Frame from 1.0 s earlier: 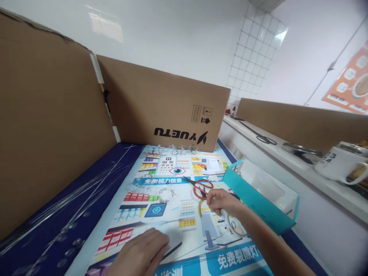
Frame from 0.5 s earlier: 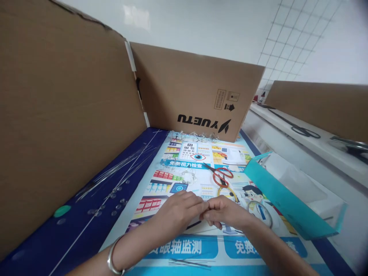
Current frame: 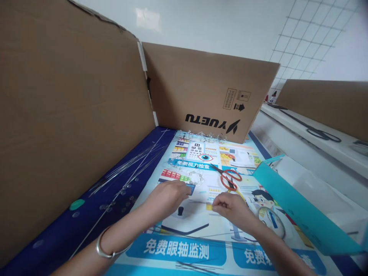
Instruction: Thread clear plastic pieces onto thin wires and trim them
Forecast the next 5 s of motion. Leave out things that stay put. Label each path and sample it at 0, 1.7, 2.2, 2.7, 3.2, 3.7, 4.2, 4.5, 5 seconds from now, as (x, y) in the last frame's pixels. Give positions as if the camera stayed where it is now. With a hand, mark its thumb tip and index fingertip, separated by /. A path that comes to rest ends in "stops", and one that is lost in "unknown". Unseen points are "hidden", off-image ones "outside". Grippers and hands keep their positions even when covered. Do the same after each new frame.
teal cardboard box: (311, 207) (311, 207) (309, 199) (305, 199) (304, 199) (308, 200) stops
right hand: (216, 207)/(215, 211) (298, 179)/(303, 170) (309, 207)/(309, 199) (301, 211)/(302, 208) (299, 212)/(301, 210) (301, 212)/(303, 211) (298, 216)/(300, 218) (300, 220)/(299, 223) (299, 228)/(296, 227)

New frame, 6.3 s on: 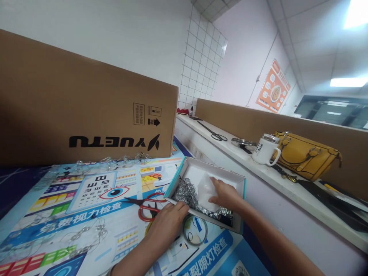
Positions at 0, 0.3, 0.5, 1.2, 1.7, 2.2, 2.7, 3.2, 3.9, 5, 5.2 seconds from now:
small translucent plastic bag: (207, 192) (209, 183) (201, 172) (193, 179) stops
right hand: (212, 200)/(212, 180) (213, 174)/(212, 174) (207, 166)/(205, 166) (218, 187)/(218, 185) (218, 194)/(211, 189) (218, 195)/(217, 197) (219, 182)/(214, 183) (222, 189)/(217, 191) (215, 216)/(205, 211) (213, 199)/(209, 199) (210, 202)/(206, 194)

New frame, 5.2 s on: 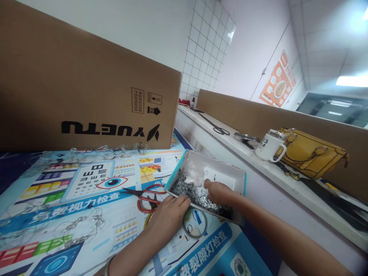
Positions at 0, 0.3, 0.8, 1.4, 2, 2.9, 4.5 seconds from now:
right hand: (211, 196)/(207, 188) (209, 197)/(208, 188) (206, 197)/(206, 193) (219, 180)/(218, 181) (161, 244)/(160, 240) (217, 208)/(208, 206) (219, 209)/(208, 212)

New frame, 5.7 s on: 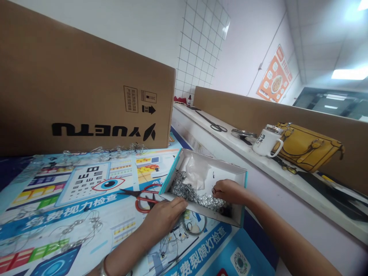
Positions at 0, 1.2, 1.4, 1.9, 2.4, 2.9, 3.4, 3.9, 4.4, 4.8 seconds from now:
small translucent plastic bag: (194, 172) (194, 172) (194, 172) (194, 172) (194, 172) (194, 172) (194, 172) (197, 177) (201, 183) (206, 190)
tangle of metal key rings: (182, 186) (182, 186) (182, 186) (182, 186) (182, 186) (182, 186) (182, 186) (182, 186) (190, 170) (198, 172)
right hand: (215, 196)/(218, 197) (175, 261)/(183, 248) (208, 203)/(204, 205) (208, 199)/(207, 200) (212, 190)/(210, 193) (172, 268)/(173, 266) (201, 199)/(193, 202) unknown

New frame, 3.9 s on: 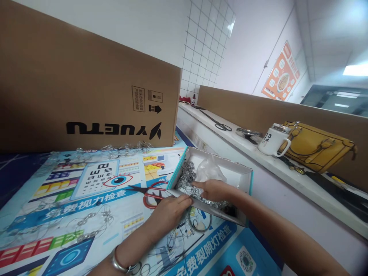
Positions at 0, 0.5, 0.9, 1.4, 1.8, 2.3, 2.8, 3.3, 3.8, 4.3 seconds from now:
small translucent plastic bag: (203, 175) (208, 181) (214, 188) (214, 188) (214, 188) (214, 188) hidden hidden hidden hidden
tangle of metal key rings: (187, 175) (196, 168) (204, 170) (210, 180) (210, 180) (205, 173) (221, 178) (229, 178) stops

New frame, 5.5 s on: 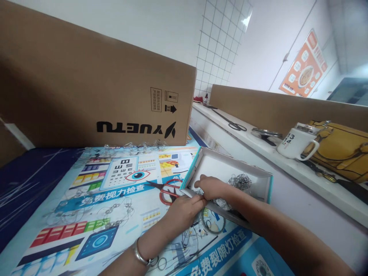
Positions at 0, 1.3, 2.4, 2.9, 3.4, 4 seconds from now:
metal key ring with chain: hidden hidden (206, 183) (208, 164) (202, 177) (165, 217)
left hand: (196, 208)/(208, 203) (198, 207)/(207, 204) (196, 207)/(207, 201) (201, 194)/(208, 192) (192, 191)/(204, 183) (122, 256)/(138, 244)
right hand: (205, 198)/(199, 190) (206, 195)/(201, 193) (209, 180)/(205, 177) (214, 163)/(210, 160) (208, 177)/(202, 172) (165, 226)/(160, 222)

